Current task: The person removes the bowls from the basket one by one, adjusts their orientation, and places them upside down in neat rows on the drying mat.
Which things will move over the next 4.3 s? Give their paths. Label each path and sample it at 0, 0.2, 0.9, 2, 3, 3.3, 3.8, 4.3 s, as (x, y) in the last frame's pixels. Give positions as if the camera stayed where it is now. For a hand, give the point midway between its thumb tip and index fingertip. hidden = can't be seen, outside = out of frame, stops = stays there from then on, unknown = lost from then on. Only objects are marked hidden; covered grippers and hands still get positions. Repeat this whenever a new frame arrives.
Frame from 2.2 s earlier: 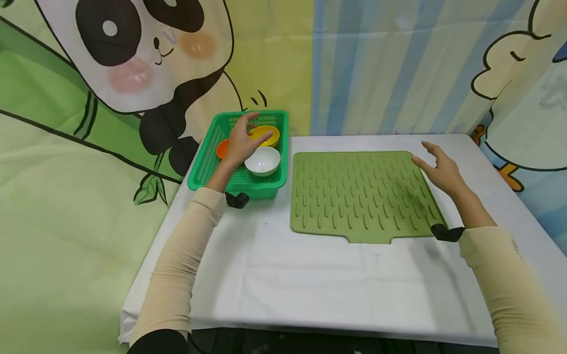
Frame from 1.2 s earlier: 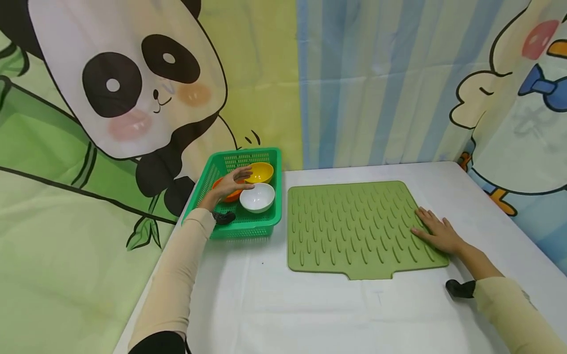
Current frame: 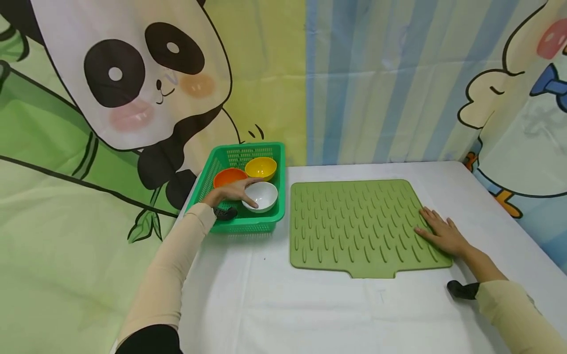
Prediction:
white bowl: (260, 197) (260, 197) (259, 197) (259, 198) (280, 162) (305, 176) (336, 203) (354, 201)
left hand: (258, 193) (258, 195) (258, 196) (261, 196) (265, 156) (283, 169) (309, 196) (324, 196)

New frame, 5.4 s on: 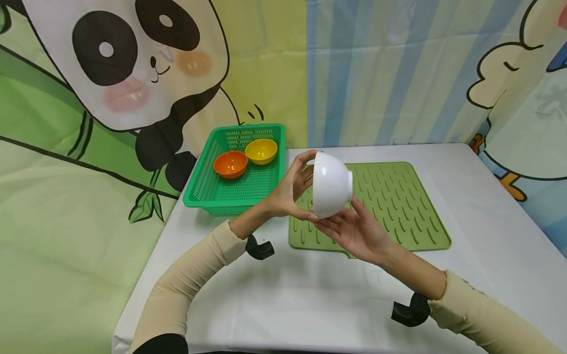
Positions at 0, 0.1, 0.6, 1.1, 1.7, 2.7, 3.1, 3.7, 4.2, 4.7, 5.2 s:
white bowl: (331, 185) (331, 184) (329, 182) (340, 187) (338, 195) (342, 172) (337, 165) (334, 176) stops
left hand: (316, 180) (316, 179) (314, 174) (325, 182) (330, 195) (335, 172) (332, 166) (328, 176) (328, 178) (328, 179) (326, 170)
right hand: (333, 198) (334, 197) (342, 187) (357, 182) (355, 190) (353, 159) (346, 153) (343, 166) stops

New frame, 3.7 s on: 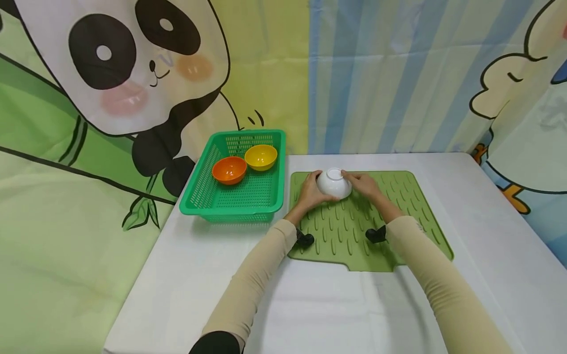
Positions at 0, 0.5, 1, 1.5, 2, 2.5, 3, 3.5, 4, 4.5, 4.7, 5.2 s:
left hand: (328, 184) (328, 186) (328, 187) (326, 178) (292, 130) (231, 123) (248, 138) (257, 148) (260, 153) stops

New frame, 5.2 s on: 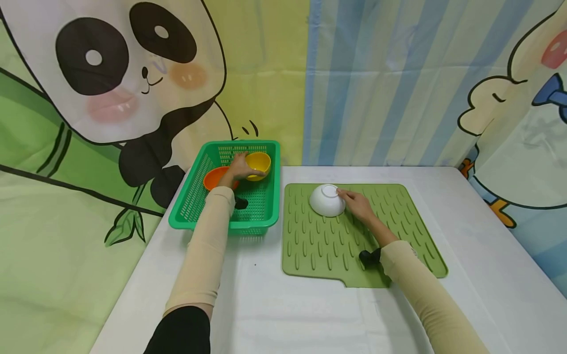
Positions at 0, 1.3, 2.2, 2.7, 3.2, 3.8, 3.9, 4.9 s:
yellow bowl: (257, 166) (255, 150) (340, 194) (348, 218) (346, 226) (342, 222) (341, 222) (335, 239)
left hand: (253, 161) (246, 143) (307, 180) (322, 209) (323, 217) (326, 214) (324, 212) (325, 238)

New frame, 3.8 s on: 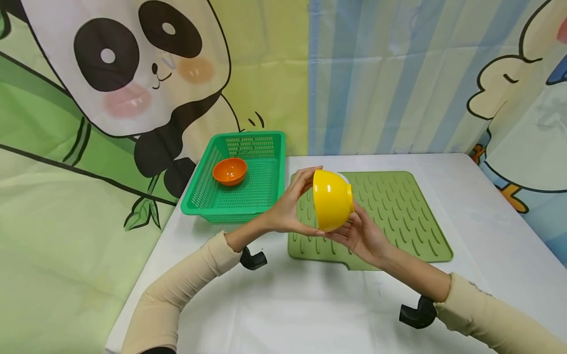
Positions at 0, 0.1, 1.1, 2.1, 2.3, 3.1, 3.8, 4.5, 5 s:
yellow bowl: (332, 201) (332, 201) (333, 222) (333, 229) (334, 230) stops
left hand: (322, 197) (320, 195) (325, 223) (327, 229) (327, 230) (326, 232) (325, 226) (246, 134) (230, 143)
right hand: (340, 205) (341, 204) (349, 213) (344, 220) stops

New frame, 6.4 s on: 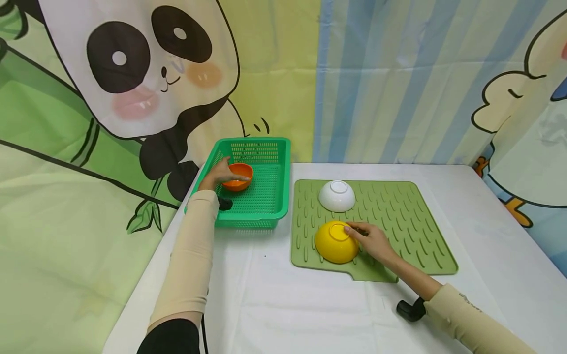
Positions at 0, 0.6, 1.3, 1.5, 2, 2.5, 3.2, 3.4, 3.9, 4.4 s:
left hand: (236, 166) (236, 168) (239, 170) (240, 171) (242, 173) stops

